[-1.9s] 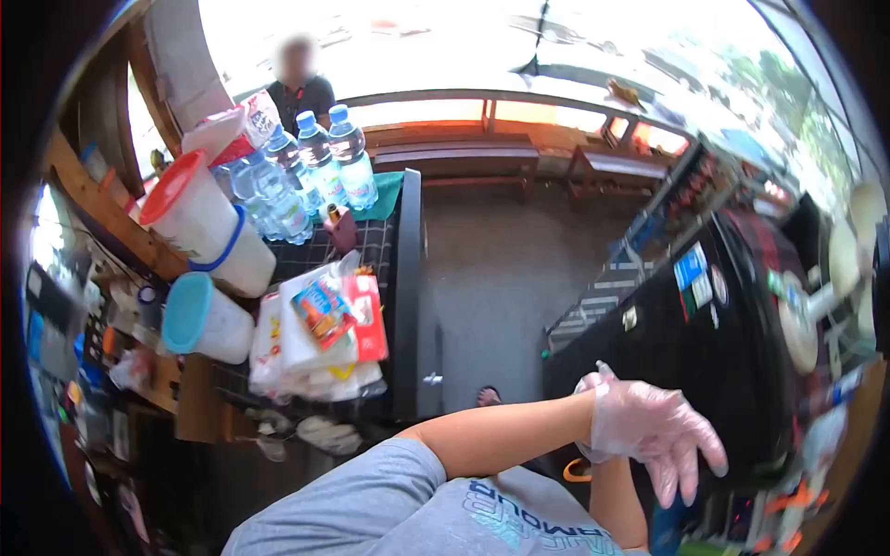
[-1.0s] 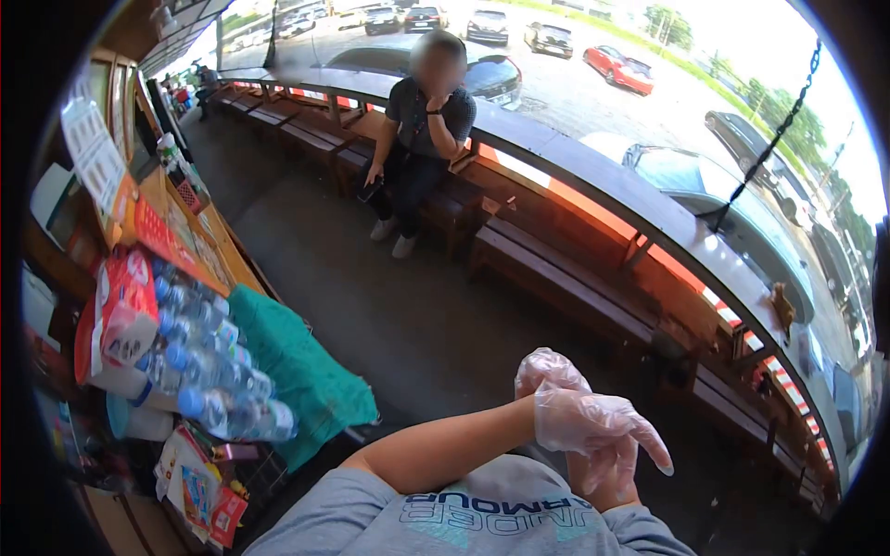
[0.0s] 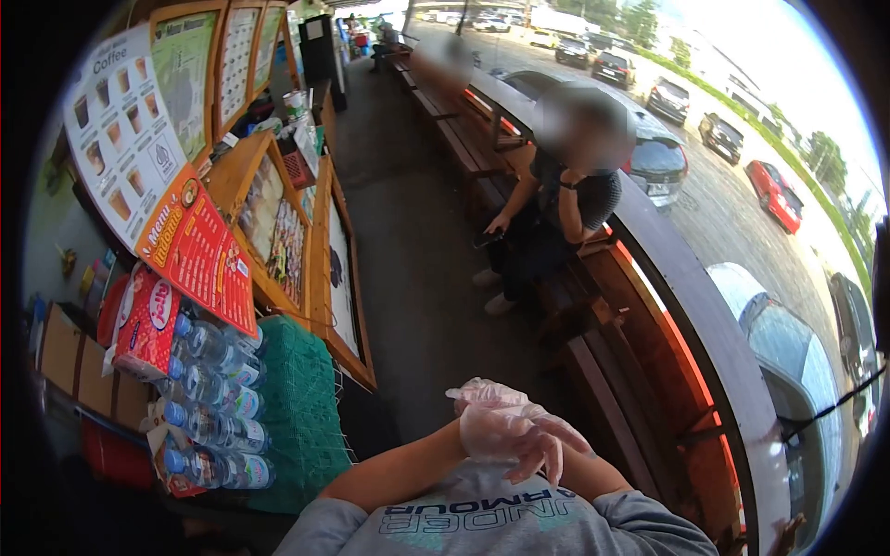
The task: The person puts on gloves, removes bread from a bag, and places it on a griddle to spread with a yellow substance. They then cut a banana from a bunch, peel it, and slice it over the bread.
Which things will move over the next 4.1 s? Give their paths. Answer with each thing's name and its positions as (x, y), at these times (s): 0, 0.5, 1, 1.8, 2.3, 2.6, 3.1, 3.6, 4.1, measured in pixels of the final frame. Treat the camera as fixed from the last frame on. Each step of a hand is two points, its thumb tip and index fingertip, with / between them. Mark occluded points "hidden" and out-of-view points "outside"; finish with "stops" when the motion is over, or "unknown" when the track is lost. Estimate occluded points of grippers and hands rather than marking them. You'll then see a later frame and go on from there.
left hand: (477, 409)/(528, 446) (488, 351)/(591, 374) (505, 338)/(615, 351) (514, 327)/(607, 334) (486, 354)/(550, 342) (526, 325)/(606, 334) (560, 346)/(613, 341) (549, 324)/(612, 337) (527, 335)/(614, 307)
right hand: (487, 421)/(466, 421) (473, 375)/(449, 383) (526, 367)/(488, 366) (488, 344)/(470, 359) (447, 356)/(465, 365) (503, 340)/(491, 357) (457, 353)/(472, 371) (472, 359)/(483, 377) (506, 333)/(514, 358)

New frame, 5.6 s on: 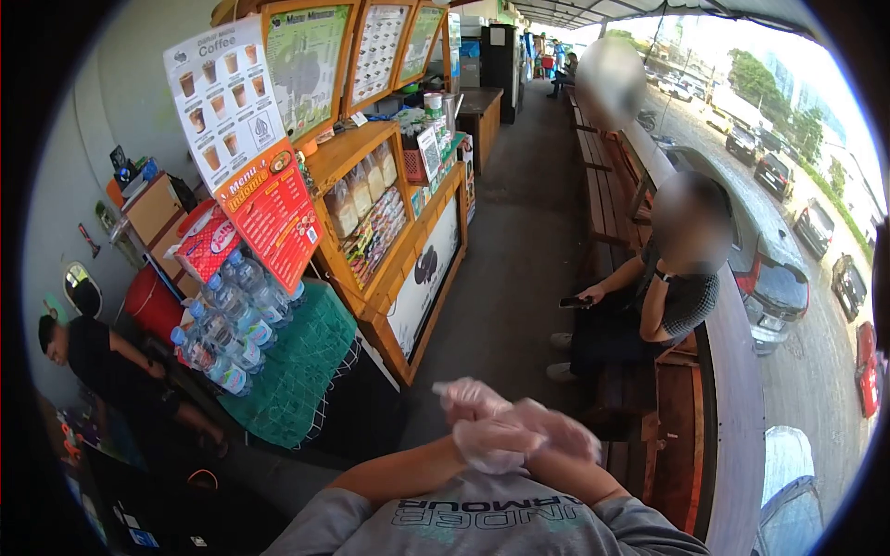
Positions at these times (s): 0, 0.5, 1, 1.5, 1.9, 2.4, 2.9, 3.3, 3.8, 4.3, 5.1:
left hand: (523, 437)/(584, 449) (532, 480)/(544, 451) (521, 423)/(515, 376) (453, 433)/(453, 429) (341, 465)/(338, 455) (320, 488)/(328, 488) (357, 504)/(362, 493) (330, 474)/(276, 406) (207, 482)/(181, 425) (118, 406)/(108, 378) (161, 354)/(165, 358)
right hand: (455, 387)/(457, 402) (540, 345)/(487, 322) (551, 338)/(525, 314) (484, 341)/(445, 326) (361, 366)/(326, 351) (359, 408)/(337, 385) (394, 391)/(372, 364) (286, 450)/(282, 389) (207, 477)/(178, 416) (129, 432)/(117, 399) (141, 357)/(146, 345)

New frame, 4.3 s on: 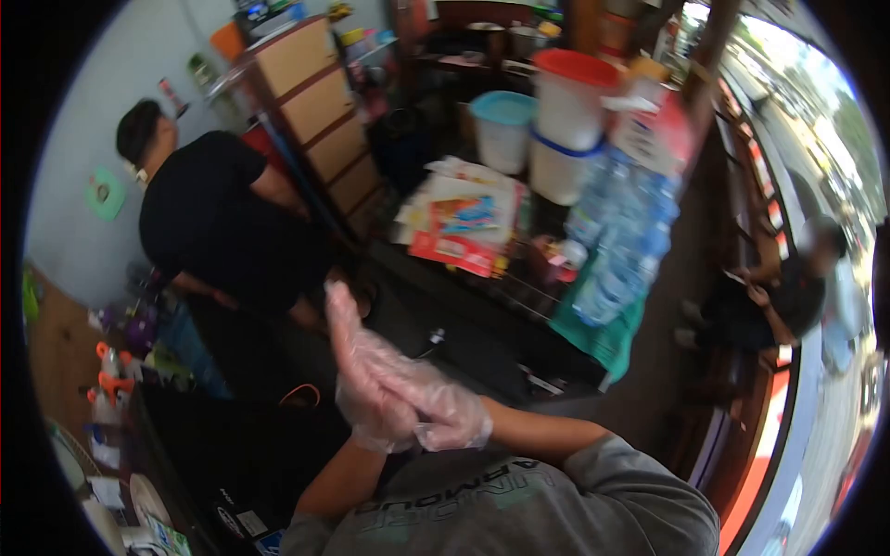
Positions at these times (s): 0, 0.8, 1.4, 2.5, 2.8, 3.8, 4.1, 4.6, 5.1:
clear plastic bag of bread: (623, 125) (623, 125) (623, 125) (623, 125) (623, 125) (580, 127) (576, 114) (548, 106) (507, 62)
left hand: (391, 384)/(329, 305) (311, 236)/(316, 242) (321, 159)/(326, 160) (429, 100)/(437, 104) (473, 95)/(481, 100) (512, 75)/(515, 79) (513, 74)/(515, 79) (514, 78)/(517, 84) (495, 35)/(510, 32)
right hand: (423, 439)/(362, 358) (306, 240)/(310, 222) (275, 163)/(285, 162) (395, 71)/(404, 76) (461, 55)/(469, 62) (592, 95)/(590, 108) (588, 83)/(584, 95) (553, 72)/(551, 84) (488, 37)/(493, 42)

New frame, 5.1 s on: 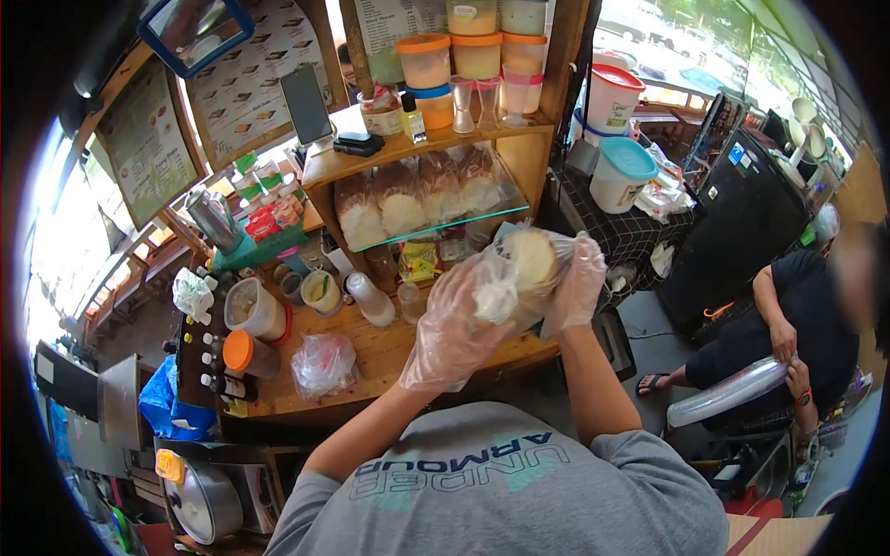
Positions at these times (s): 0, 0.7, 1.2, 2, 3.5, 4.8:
clear plastic bag of bread: (517, 275) (445, 324) (401, 313) (291, 412) (178, 535) (174, 448)
left hand: (498, 312)/(479, 271) (451, 305)/(441, 299) (398, 319)/(396, 295) (295, 391)/(293, 383) (135, 487)/(134, 485) (155, 425)/(160, 426)
right hand: (584, 234)/(566, 246) (465, 293)/(461, 273) (422, 298)/(407, 307) (330, 372)/(321, 362) (207, 509)/(191, 500) (182, 399)/(200, 397)

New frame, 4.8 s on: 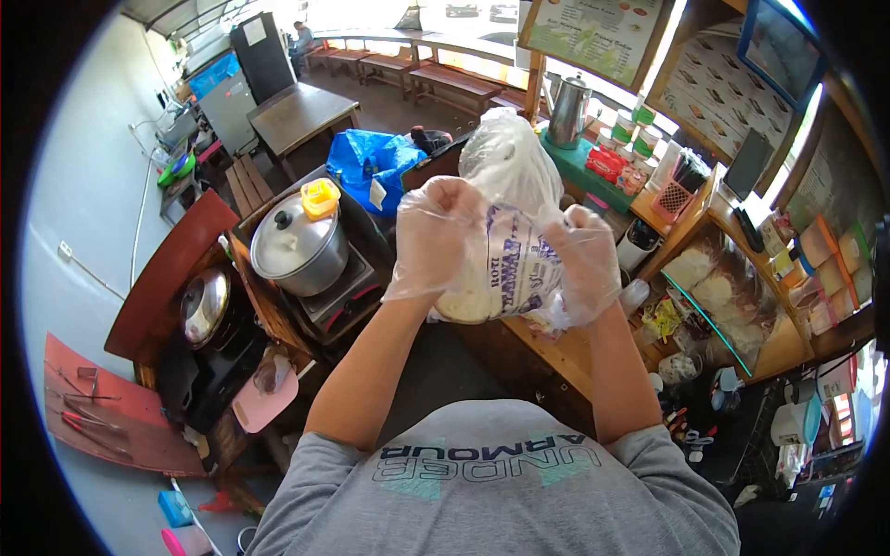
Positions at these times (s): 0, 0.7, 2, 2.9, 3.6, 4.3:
clear plastic bag of bread: (503, 243) (545, 278) (241, 371) (202, 377) (195, 410) (181, 384)
left hand: (478, 192)/(481, 200) (518, 220)/(523, 221) (234, 399)/(221, 400) (219, 381)/(222, 365) (187, 409)/(187, 390) (151, 390)/(149, 372)
right hand: (545, 220)/(552, 238) (599, 264)/(604, 243) (230, 307)/(234, 325) (126, 322)/(137, 339) (208, 391)/(214, 399) (231, 364)/(232, 374)

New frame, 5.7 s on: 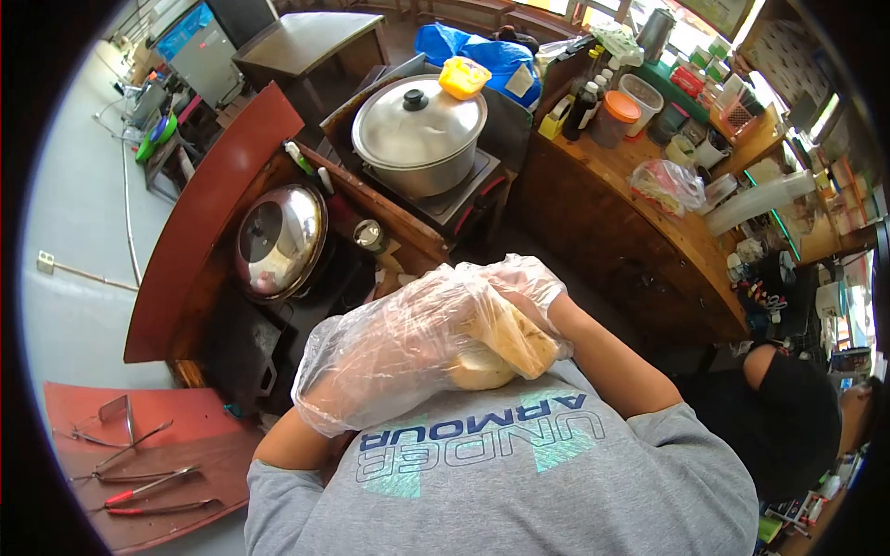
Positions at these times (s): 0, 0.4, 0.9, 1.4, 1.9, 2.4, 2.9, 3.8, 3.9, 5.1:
clear plastic bag of bread: (431, 341) (417, 361) (395, 335) (415, 322) (443, 279) (492, 229) hidden hidden hidden hidden
thick white bread slice: hidden hidden hidden hidden hidden (421, 272) (246, 407) (227, 345) (230, 343) (236, 347)
thick white bread slice: hidden hidden hidden hidden hidden (421, 307) (219, 378) hidden hidden (219, 373)
left hand: (450, 358)/(462, 320) (456, 367)/(464, 326) (428, 351)/(429, 313) (451, 339)/(451, 301) (473, 285)/(467, 258) (385, 328)/(325, 259) (206, 381)/(210, 356) (237, 333)/(223, 340) (239, 336)/(226, 343) (240, 351)/(223, 351)
right hand: (475, 287)/(462, 278) (459, 303)/(457, 309) (502, 271)/(451, 286) (456, 308)/(441, 288) (478, 252)/(463, 248) (518, 224)/(494, 216) unknown

